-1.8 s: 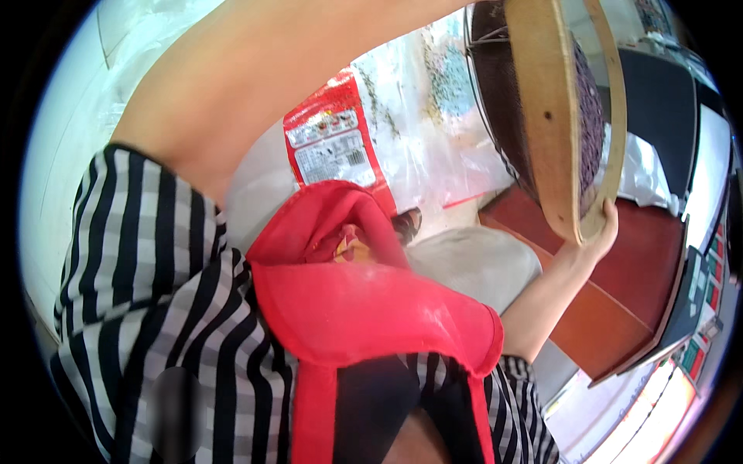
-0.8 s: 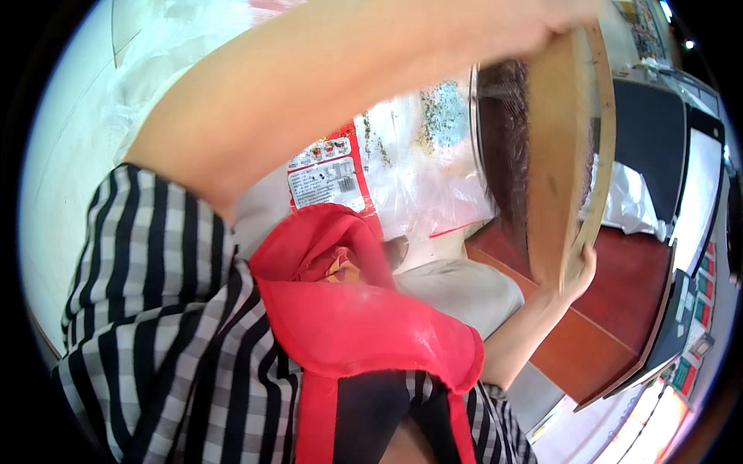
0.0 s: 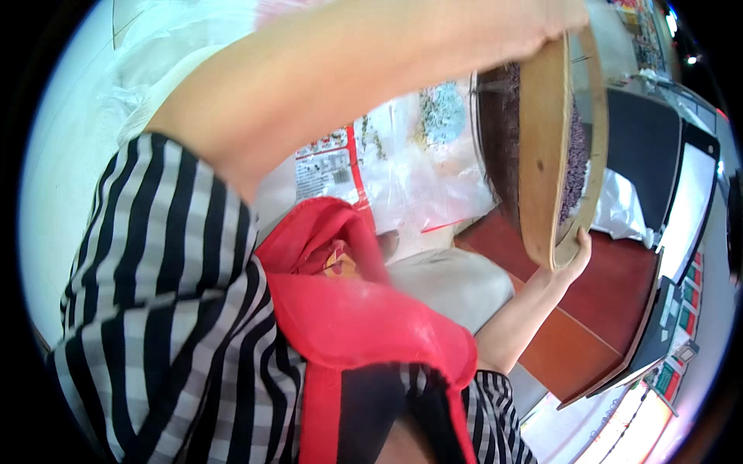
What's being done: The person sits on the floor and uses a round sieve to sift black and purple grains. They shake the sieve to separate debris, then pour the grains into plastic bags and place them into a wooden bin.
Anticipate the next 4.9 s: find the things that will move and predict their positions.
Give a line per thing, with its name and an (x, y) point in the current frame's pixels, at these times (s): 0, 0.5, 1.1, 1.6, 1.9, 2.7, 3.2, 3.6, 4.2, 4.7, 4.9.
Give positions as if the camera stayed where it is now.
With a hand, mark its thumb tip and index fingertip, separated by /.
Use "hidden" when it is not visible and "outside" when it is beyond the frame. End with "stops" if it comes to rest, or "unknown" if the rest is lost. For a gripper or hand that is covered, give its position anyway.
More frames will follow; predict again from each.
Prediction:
round wooden-rimmed sieve of purple beans: (548, 145) (548, 142) (497, 128) (441, 137) (416, 122) (390, 128) (393, 134) (407, 124) (407, 132) stops
left hand: (578, 31)/(584, 28) (589, 24)/(588, 26) (424, 52)/(425, 44) (340, 82)/(338, 94) (329, 92)/(331, 105) (328, 117)/(323, 123) (324, 144)/(323, 139) (355, 115)/(348, 106) (352, 116)/(350, 107) (351, 119)/(352, 111) (346, 121)/(338, 119)
right hand: (583, 245)/(575, 228) (578, 240)/(569, 221) (558, 230)/(562, 217) (531, 201)/(532, 187) (490, 179)/(492, 165) (473, 144)/(468, 137) (476, 170)/(472, 162) (476, 177)/(473, 169) (474, 170)/(466, 166) (475, 176)/(469, 171) (469, 177)/(461, 172)

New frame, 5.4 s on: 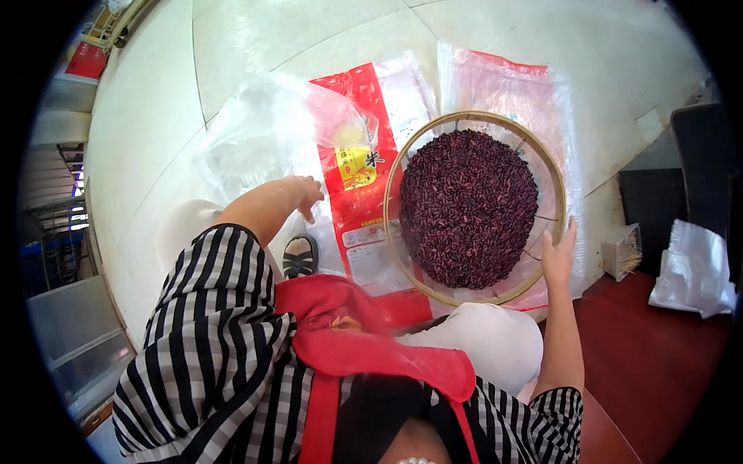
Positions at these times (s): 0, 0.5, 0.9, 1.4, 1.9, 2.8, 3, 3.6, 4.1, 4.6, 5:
large clear plastic bag: (276, 142) (288, 149) (293, 135) (264, 124) (304, 114) (385, 104) (376, 98) (343, 124) (370, 143) (387, 110) (359, 137)
left hand: (309, 219)/(320, 199) (286, 219)/(295, 211) (231, 185)/(220, 187) (170, 174)/(160, 184) (207, 94)/(179, 83) (282, 89)/(282, 86) (282, 71)/(285, 82) (268, 49)/(266, 57) (323, 88)/(319, 75) (287, 139)/(296, 134) (339, 137)/(347, 84)
right hand: (546, 232)/(571, 217) (360, 159)/(360, 132) (353, 101)/(376, 81) (363, 95)/(372, 95) (404, 121)/(403, 131) (544, 132)/(540, 130) (510, 98)/(534, 73) (383, 110)/(368, 119) (426, 67)/(404, 80) (496, 87)/(481, 92) (448, 141)/(464, 142)

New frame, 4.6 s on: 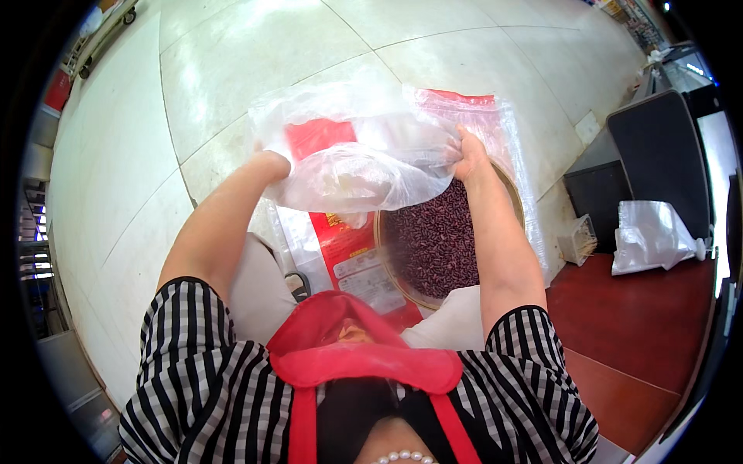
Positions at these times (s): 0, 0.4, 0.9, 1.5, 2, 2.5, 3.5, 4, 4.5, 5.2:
large clear plastic bag: (360, 151) (338, 176) (333, 160) (321, 158) (325, 164) (329, 153) (331, 153) (317, 159) stops
handful of purple beans: hidden hidden hidden hidden hidden hidden hidden hidden (417, 225) (337, 158)
left hand: (274, 180)/(279, 177) (328, 176)/(330, 128) (361, 172)/(377, 133) (338, 210)/(359, 182) (320, 222)/(328, 195) (340, 103)/(352, 115) (347, 105)/(349, 115) (408, 188)/(410, 187) (421, 203)/(426, 204) (322, 138)/(334, 138)
right hand: (455, 123)/(442, 129) (418, 172)/(429, 172) (347, 223)/(359, 193) (355, 218)/(372, 190) (387, 134)/(395, 131) (351, 184)/(354, 165) (365, 159)/(378, 146) (458, 204)/(456, 203) (437, 214)/(431, 208) (369, 140)/(359, 136)

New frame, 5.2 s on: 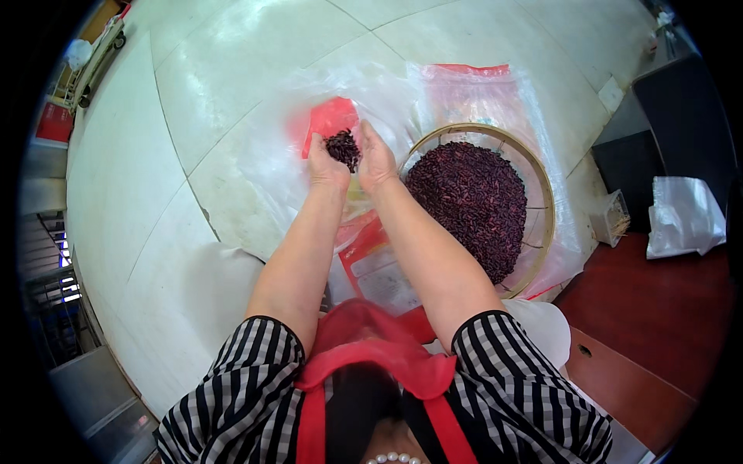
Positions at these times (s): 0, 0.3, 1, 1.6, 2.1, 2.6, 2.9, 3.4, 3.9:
handful of purple beans: (342, 148) (321, 140) (321, 140) (321, 140) hidden hidden hidden hidden hidden
handful of purple beans: hidden hidden (444, 213) (420, 187) (328, 142) hidden hidden hidden hidden
handful of purple beans: hidden hidden hidden hidden hidden hidden (444, 219) (446, 211) (362, 170)
left hand: (320, 131)/(334, 128) (371, 149)/(374, 145) (444, 192)/(448, 188) (410, 166)/(417, 163) (297, 129)/(314, 125) (438, 191)/(437, 183) (440, 196)/(439, 191) (441, 190)/(448, 192) (350, 148)/(358, 148)
right hand: (372, 127)/(361, 123) (449, 156)/(442, 151) (455, 200)/(449, 192) (432, 171)/(424, 165) (353, 124)/(347, 121) (490, 206)/(493, 202) (454, 204)/(452, 197) (459, 199)/(452, 191) (374, 152)/(366, 146)

